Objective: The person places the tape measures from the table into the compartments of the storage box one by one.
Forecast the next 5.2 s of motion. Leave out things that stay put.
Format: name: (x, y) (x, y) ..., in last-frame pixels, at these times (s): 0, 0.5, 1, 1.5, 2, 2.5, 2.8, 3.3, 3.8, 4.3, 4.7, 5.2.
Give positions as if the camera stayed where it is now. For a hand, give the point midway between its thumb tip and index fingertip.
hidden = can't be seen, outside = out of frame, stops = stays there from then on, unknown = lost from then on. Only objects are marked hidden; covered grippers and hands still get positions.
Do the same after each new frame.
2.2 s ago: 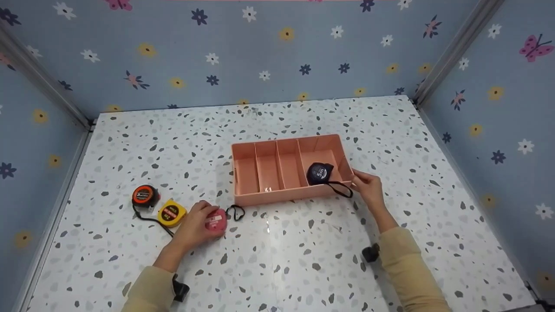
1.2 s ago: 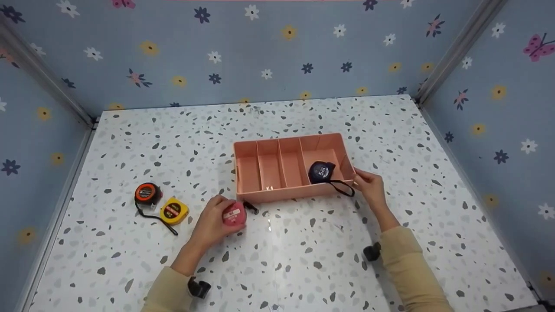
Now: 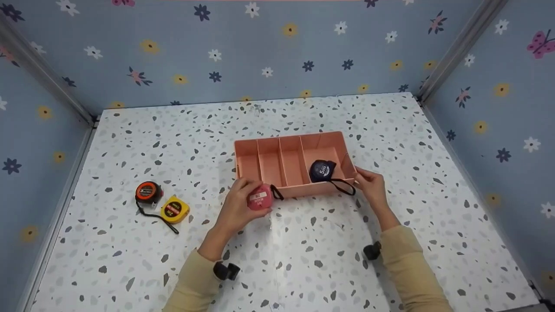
pink tape measure: (259, 198) (269, 187) (278, 175) (287, 167) (293, 163) stops
left hand: (261, 193) (271, 182) (279, 170) (287, 163) (292, 160) (294, 159) (295, 159) (298, 158) (296, 159) stops

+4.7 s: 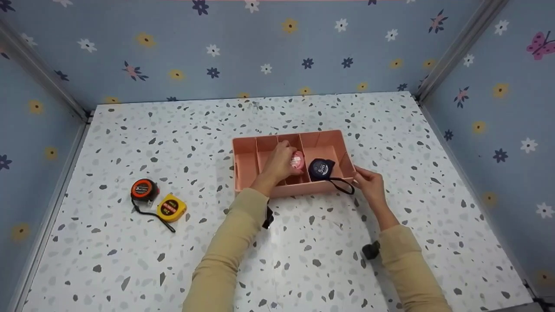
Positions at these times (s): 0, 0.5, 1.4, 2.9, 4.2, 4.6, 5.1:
left hand: (294, 159) (293, 161) (291, 164) (287, 164) (290, 161) (290, 161) (280, 164)

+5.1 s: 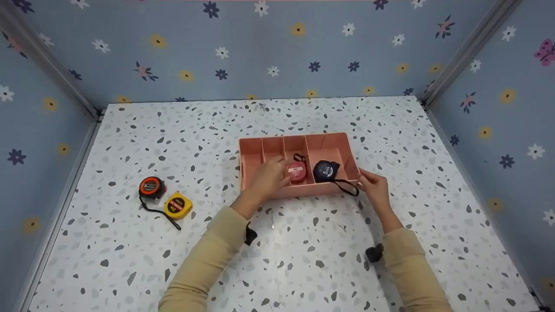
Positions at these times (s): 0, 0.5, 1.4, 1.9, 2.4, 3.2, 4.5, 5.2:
left hand: (285, 165) (274, 167) (247, 170) (231, 174) (215, 179) (189, 189) (177, 197) (177, 197)

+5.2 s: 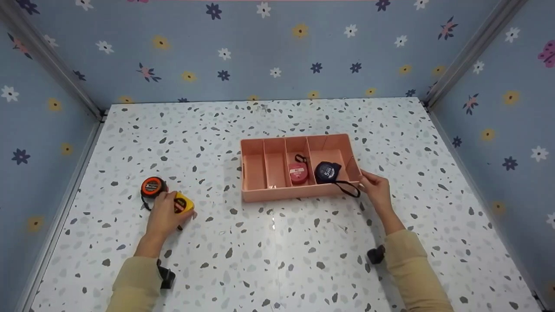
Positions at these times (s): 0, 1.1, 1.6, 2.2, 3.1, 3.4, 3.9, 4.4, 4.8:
yellow tape measure: (181, 205) (188, 197) (195, 192) (204, 186) (222, 178) (231, 175) (243, 170) (255, 167) (263, 165)
left hand: (178, 197) (186, 189) (193, 184) (203, 179) (221, 171) (230, 168) (243, 164) (253, 160) (262, 158)

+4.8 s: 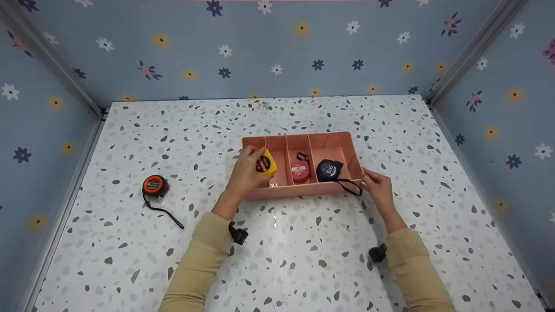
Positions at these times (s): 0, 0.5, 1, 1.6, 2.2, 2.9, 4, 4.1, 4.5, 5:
yellow tape measure: (265, 163) (273, 161) (278, 161) (281, 161) (281, 163) (281, 165) (281, 169) stops
left hand: (264, 157) (271, 155) (277, 156) (280, 157) (280, 159) (280, 163) stops

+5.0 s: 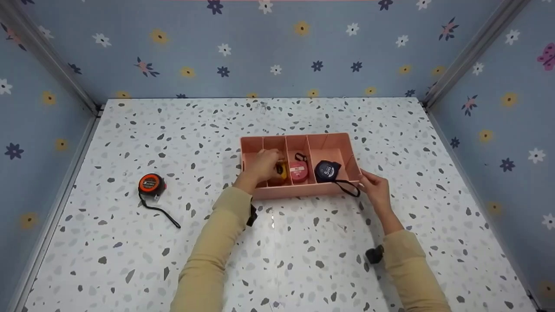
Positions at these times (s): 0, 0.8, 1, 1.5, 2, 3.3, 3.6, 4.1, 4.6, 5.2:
left hand: (279, 165) (279, 161) (278, 160) (275, 160) (264, 163) (213, 171) (203, 173) (185, 173) (170, 174) (157, 174)

